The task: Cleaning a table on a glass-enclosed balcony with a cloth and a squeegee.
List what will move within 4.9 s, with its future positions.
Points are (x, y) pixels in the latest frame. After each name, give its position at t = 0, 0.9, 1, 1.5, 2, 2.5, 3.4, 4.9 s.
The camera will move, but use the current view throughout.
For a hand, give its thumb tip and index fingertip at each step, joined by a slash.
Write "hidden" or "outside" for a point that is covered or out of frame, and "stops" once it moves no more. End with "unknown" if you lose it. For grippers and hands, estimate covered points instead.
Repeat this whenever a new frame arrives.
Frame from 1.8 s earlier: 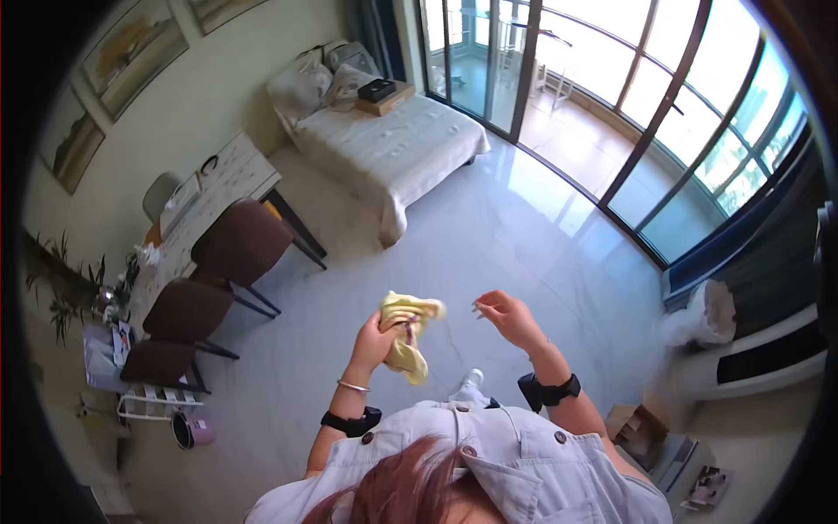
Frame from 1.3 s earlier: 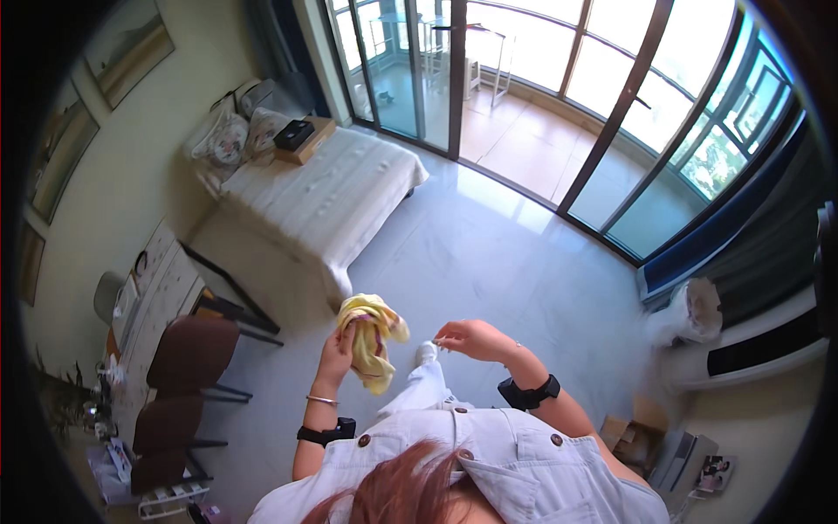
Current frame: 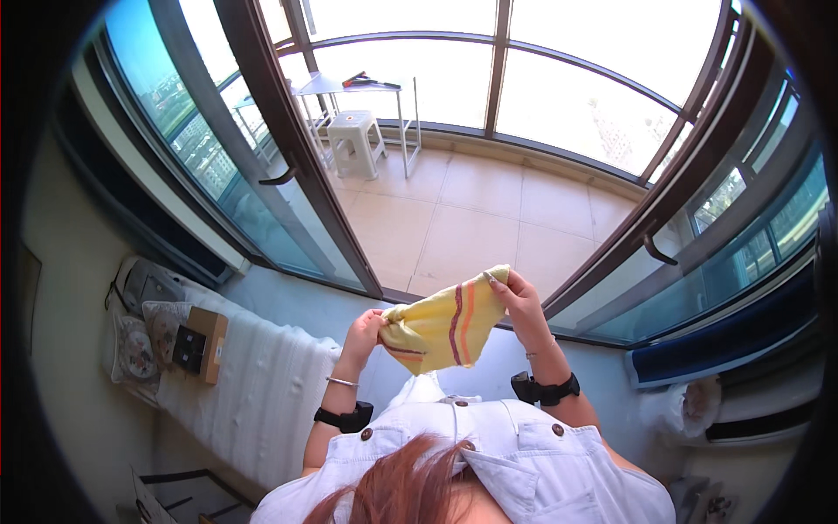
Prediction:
yellow striped cloth: (441, 325) (443, 72) (437, 59) (403, 52) (372, 39) (334, 51) hidden (330, 41)
black and orange sponge squeegee: (367, 83) (367, 83) (367, 83) (367, 83) (367, 83) (370, 85) (398, 78) (395, 76)
left hand: (384, 318)/(391, 316) (402, 148)/(400, 151) (396, 138)/(395, 142) (371, 109)/(374, 114) (337, 72)/(338, 78) (305, 75)/(305, 80) unknown
right hand: (493, 280)/(484, 278) (476, 105)/(471, 109) (465, 94)/(462, 98) (429, 90)/(430, 87) (399, 92)/(401, 93) (391, 97)/(394, 93) (402, 94)/(408, 94) (376, 51)/(375, 54)

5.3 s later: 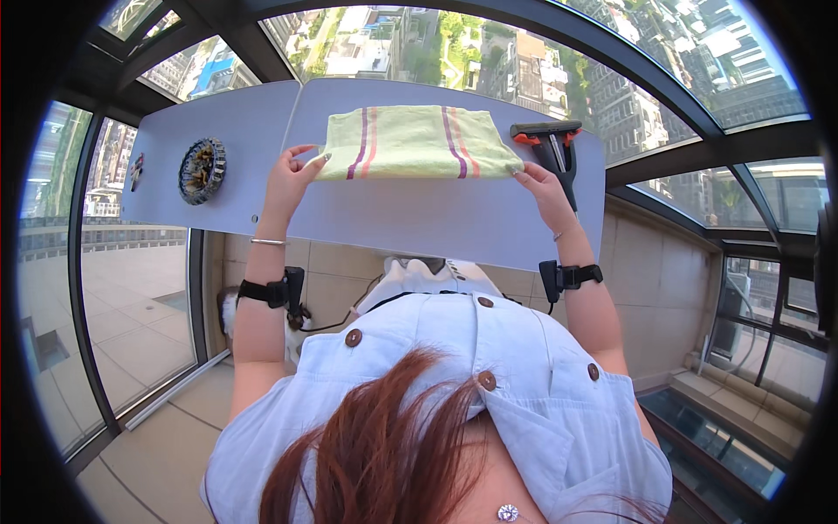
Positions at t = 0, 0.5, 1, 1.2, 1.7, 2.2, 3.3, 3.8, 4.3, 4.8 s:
yellow striped cloth: (414, 144) (408, 181) (408, 197) (410, 200) (409, 202) (438, 185) (495, 220) stops
left hand: (323, 161)/(311, 152) (332, 220)/(330, 217) (336, 258)/(335, 250) (347, 254)/(340, 248) (336, 235)/(330, 238) (453, 234)/(446, 226) (379, 197)/(379, 162) (352, 194)/(338, 161) (345, 206)/(327, 173) (352, 206)/(334, 172)
right hand: (515, 172)/(507, 167) (482, 194)/(484, 195) (493, 219)/(493, 216) (494, 224)/(498, 226) (494, 230)/(499, 232) (449, 190)/(452, 193) unknown

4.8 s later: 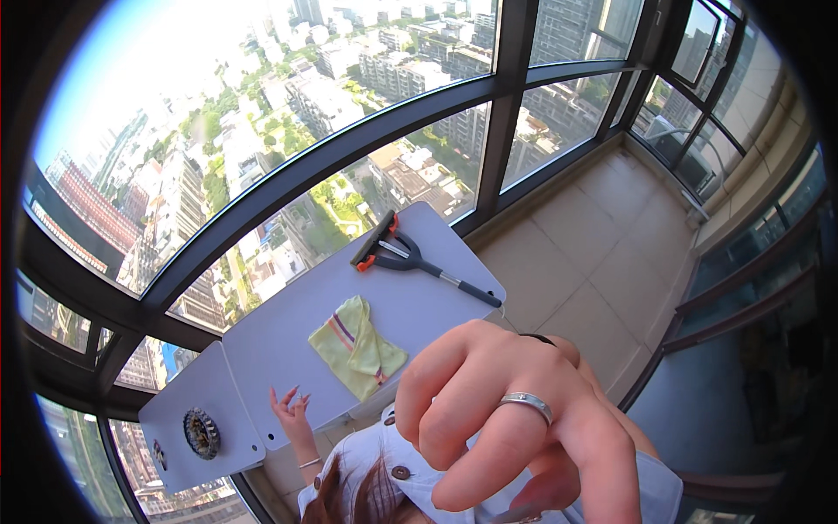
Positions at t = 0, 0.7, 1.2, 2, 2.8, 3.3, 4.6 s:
yellow striped cloth: (356, 347) (356, 347) (356, 347) (352, 347) (364, 344) (364, 341) (261, 371)
left hand: (298, 400)/(272, 387) (302, 400)/(277, 389) (308, 401)/(285, 389) (357, 385)/(349, 373) (337, 357)/(327, 341) (297, 439)/(283, 428) (258, 447)/(251, 432)
right hand: outside (580, 510)/outside (643, 488)/(650, 503) (372, 358)/(370, 345) (405, 347)/(405, 328) (358, 376)/(341, 348) (254, 397)/(243, 378)

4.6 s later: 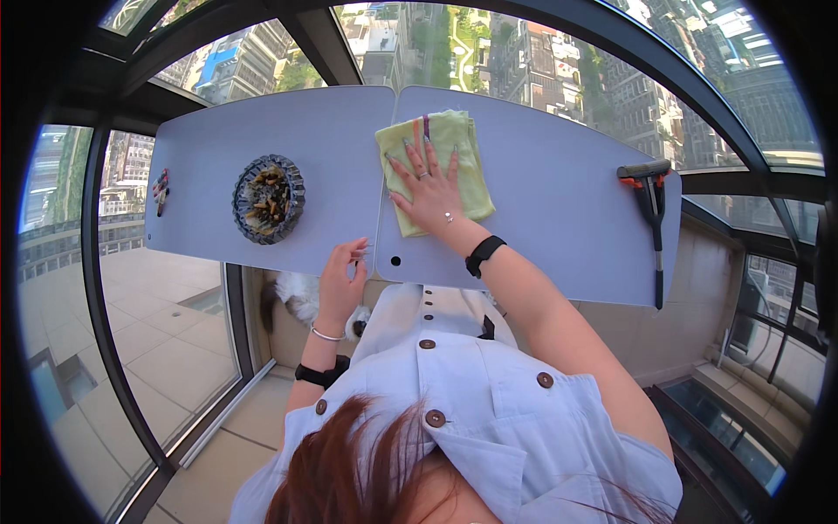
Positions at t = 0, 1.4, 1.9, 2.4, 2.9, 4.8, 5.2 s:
yellow striped cloth: (433, 170) hidden (472, 172) (526, 212) (588, 238) (514, 194) (503, 155)
left hand: (360, 264)/(364, 241) (392, 271)/(389, 223) (390, 270)/(390, 220) (388, 268)/(387, 216) (385, 269)/(384, 215) (382, 267)/(389, 201) (397, 277)/(401, 199)

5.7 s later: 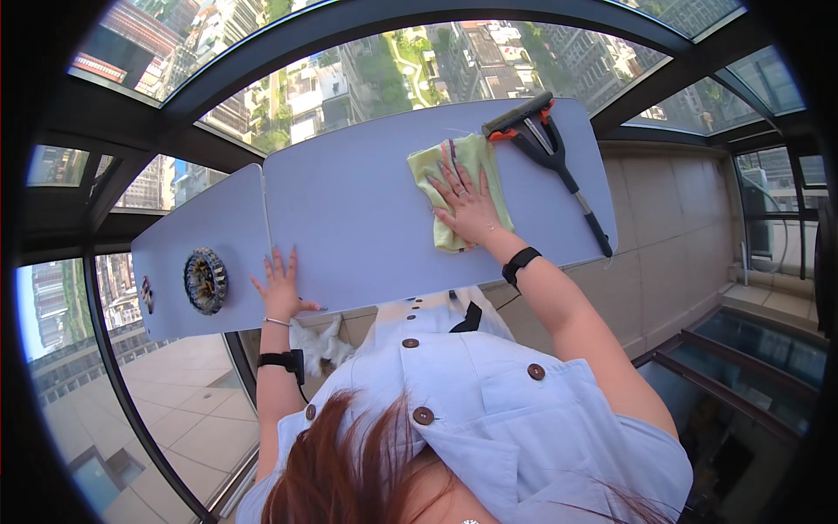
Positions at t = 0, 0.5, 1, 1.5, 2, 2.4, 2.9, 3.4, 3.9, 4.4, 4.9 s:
yellow striped cloth: (460, 190) (483, 199) (499, 209) (374, 247) (336, 258) (320, 256) (303, 267) (287, 271) (263, 282) (254, 286) (250, 285)
black and orange sponge squeegee: (554, 160) (554, 160) (554, 160) (552, 160) (548, 153) (522, 189) (449, 210) (454, 210) (458, 205) (428, 218) (424, 220)
left hand: (315, 312)/(292, 247) (349, 265)/(331, 225) (454, 219)/(458, 212) (351, 251)/(351, 240) (319, 265)/(319, 253) (306, 264)/(308, 251) (296, 274)/(299, 260) (281, 280)/(288, 265) (272, 301)/(269, 270) (272, 311)/(268, 268) (266, 307)/(266, 266)
right hand: (437, 209)/(432, 178) (508, 197)/(484, 197) (543, 197)/(521, 180) (571, 197)/(583, 192) (544, 202)/(550, 219) (513, 234)/(519, 248) (490, 235)/(506, 237) (495, 238)/(506, 237) (489, 236)/(503, 240) (459, 248)/(482, 253) (456, 246)/(481, 250)

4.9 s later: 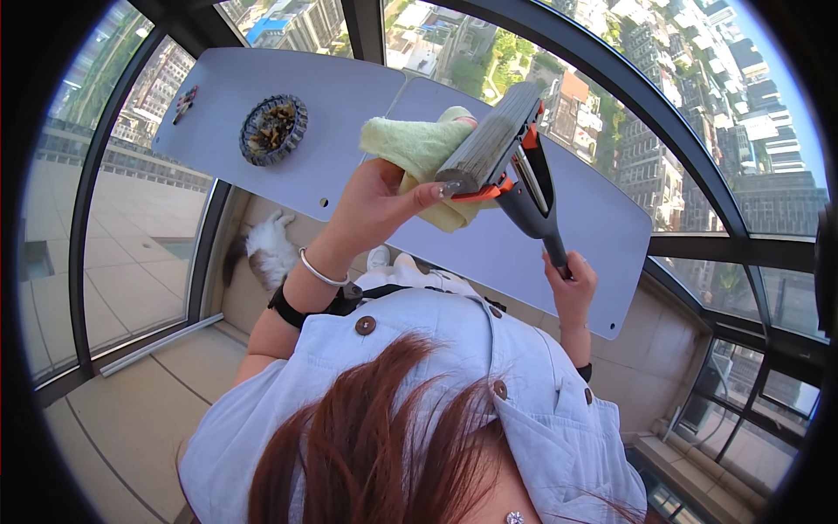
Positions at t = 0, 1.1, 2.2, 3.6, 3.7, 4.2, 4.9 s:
yellow striped cloth: (423, 160) (402, 167) (349, 163) (540, 190) (534, 190) (527, 191) (568, 196)
black and orange sponge squeegee: (541, 223) (501, 203) (453, 155) stops
left hand: (442, 190)/(440, 157) (416, 170)/(415, 166) (341, 159)/(338, 143) (408, 236)/(402, 175) (404, 240)/(397, 177) unknown
right hand: (547, 256)/(564, 271) (527, 258)/(550, 274) (462, 202)/(472, 203) (525, 209)/(536, 195) (519, 206)/(532, 189) (499, 180)/(519, 156) (561, 184)/(569, 167)

